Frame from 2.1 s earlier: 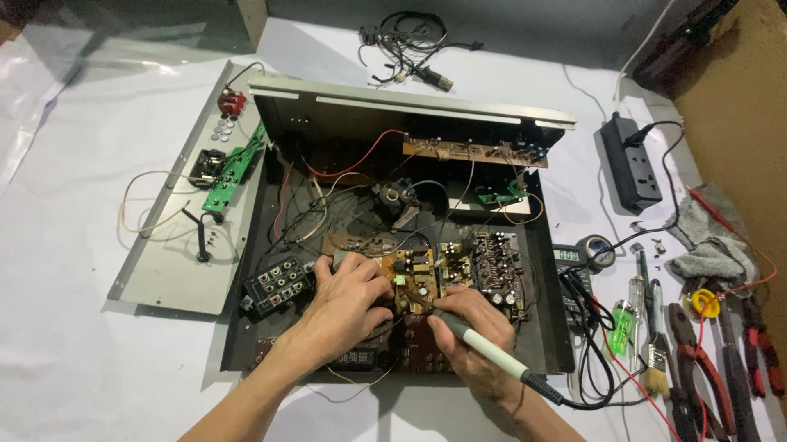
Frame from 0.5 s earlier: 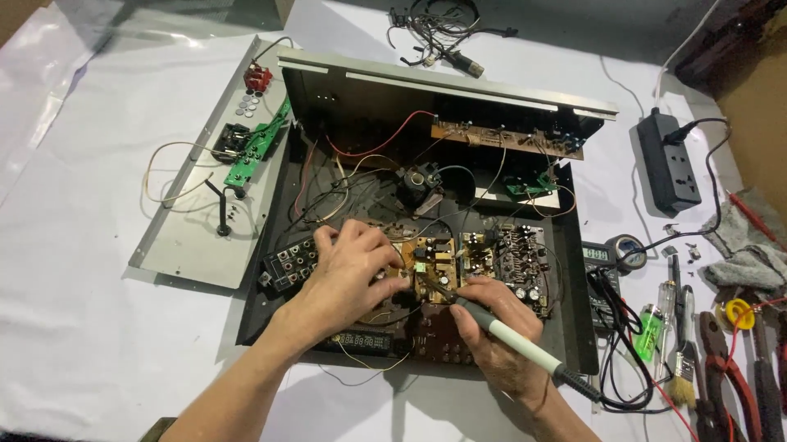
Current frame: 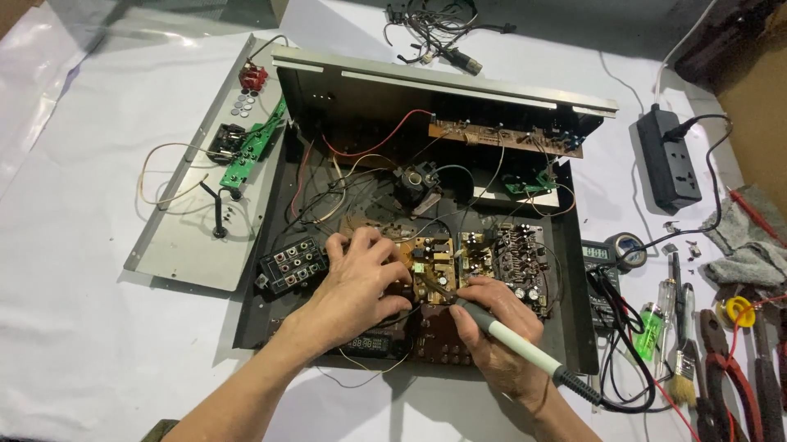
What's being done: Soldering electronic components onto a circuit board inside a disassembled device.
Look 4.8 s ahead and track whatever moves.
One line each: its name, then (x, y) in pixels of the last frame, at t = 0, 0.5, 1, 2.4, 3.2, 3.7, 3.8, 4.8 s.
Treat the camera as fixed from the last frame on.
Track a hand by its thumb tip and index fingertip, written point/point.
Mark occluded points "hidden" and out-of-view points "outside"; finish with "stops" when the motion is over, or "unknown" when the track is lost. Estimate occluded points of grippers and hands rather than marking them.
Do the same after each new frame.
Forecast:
white-handled soldering iron: (508, 335) (509, 334) (512, 330) (510, 323) stops
left hand: (407, 309)/(404, 281) (408, 306)/(403, 283) (409, 306)/(403, 283) (401, 265)/(401, 257) (395, 257)/(400, 246) stops

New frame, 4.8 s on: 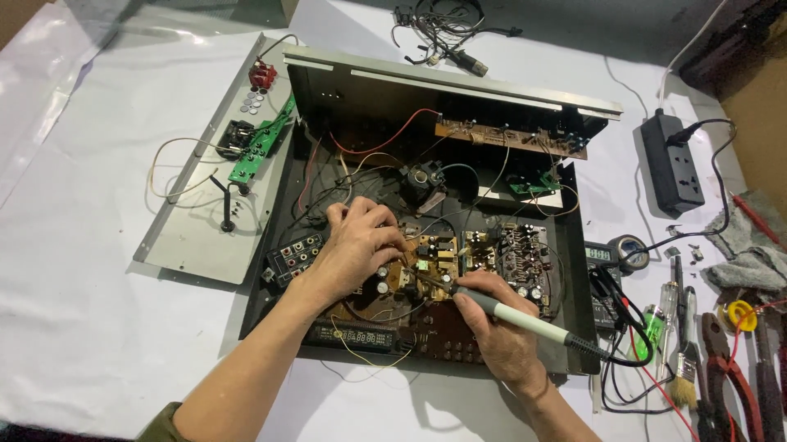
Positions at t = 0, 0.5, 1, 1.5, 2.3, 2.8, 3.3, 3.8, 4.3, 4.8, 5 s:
left hand: (402, 257)/(403, 249) (402, 257)/(403, 250) (402, 257)/(402, 249) (402, 256)/(402, 251) (403, 256)/(402, 250) (402, 257)/(402, 251) (403, 258)/(402, 249) (404, 250)/(406, 241) (413, 287)/(407, 275) (415, 330)/(402, 298) (411, 325)/(402, 302)

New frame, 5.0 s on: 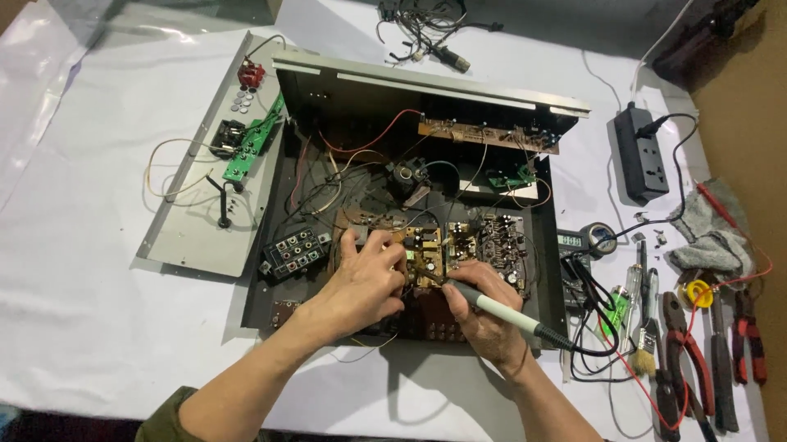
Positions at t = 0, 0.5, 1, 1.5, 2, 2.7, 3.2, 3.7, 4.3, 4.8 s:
white-handled soldering iron: (492, 307) (491, 308) (485, 316) (478, 323) (484, 312) (492, 291) (487, 293) (485, 294) (480, 295) (487, 293)
left hand: (399, 310)/(390, 289) (395, 302)/(382, 295) (397, 298)/(383, 292) (396, 300)/(385, 292) (397, 289)/(392, 275) (381, 242)/(385, 233) stops

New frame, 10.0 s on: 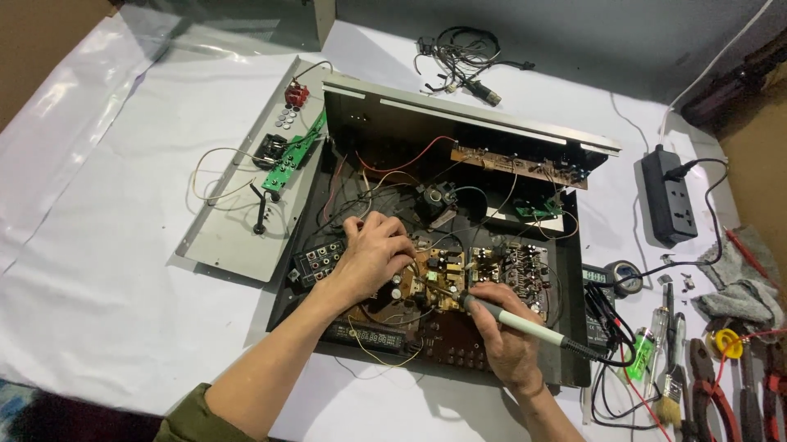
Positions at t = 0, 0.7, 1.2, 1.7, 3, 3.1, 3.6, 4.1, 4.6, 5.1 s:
white-handled soldering iron: (515, 322) (519, 328) (528, 334) (541, 338) (514, 329) (507, 328) (500, 325) (499, 331) (518, 329) (516, 329)

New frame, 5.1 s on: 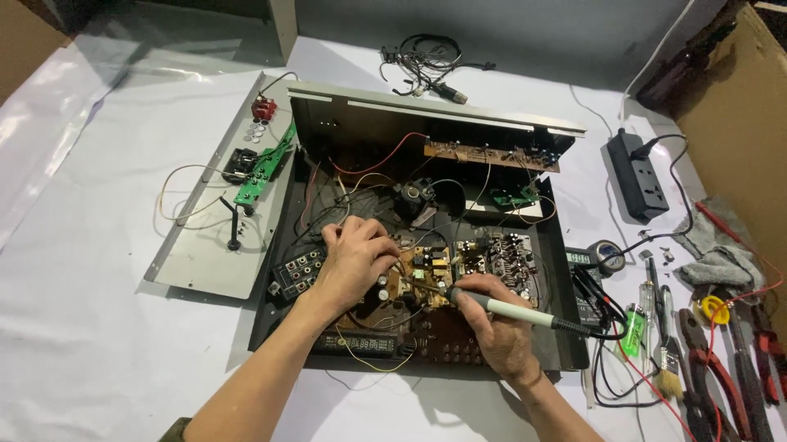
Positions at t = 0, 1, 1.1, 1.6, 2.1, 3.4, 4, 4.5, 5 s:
white-handled soldering iron: (503, 308) (507, 317) (507, 316) (618, 312) outside (767, 372) stops
left hand: (396, 262)/(397, 257) (396, 261)/(397, 259) (397, 261)/(397, 258) (396, 259)/(396, 255) (405, 247)/(405, 237) (258, 134)/(298, 138) (281, 135)/(316, 131) (285, 131)/(312, 130) (297, 135)/(324, 133)
right hand: (460, 297)/(458, 288) (452, 300)/(451, 290) (453, 300)/(451, 290) (546, 273)/(534, 266) outside (332, 426)/(333, 420) (338, 377)/(345, 366) (337, 363)/(344, 336) (334, 336)/(349, 302)

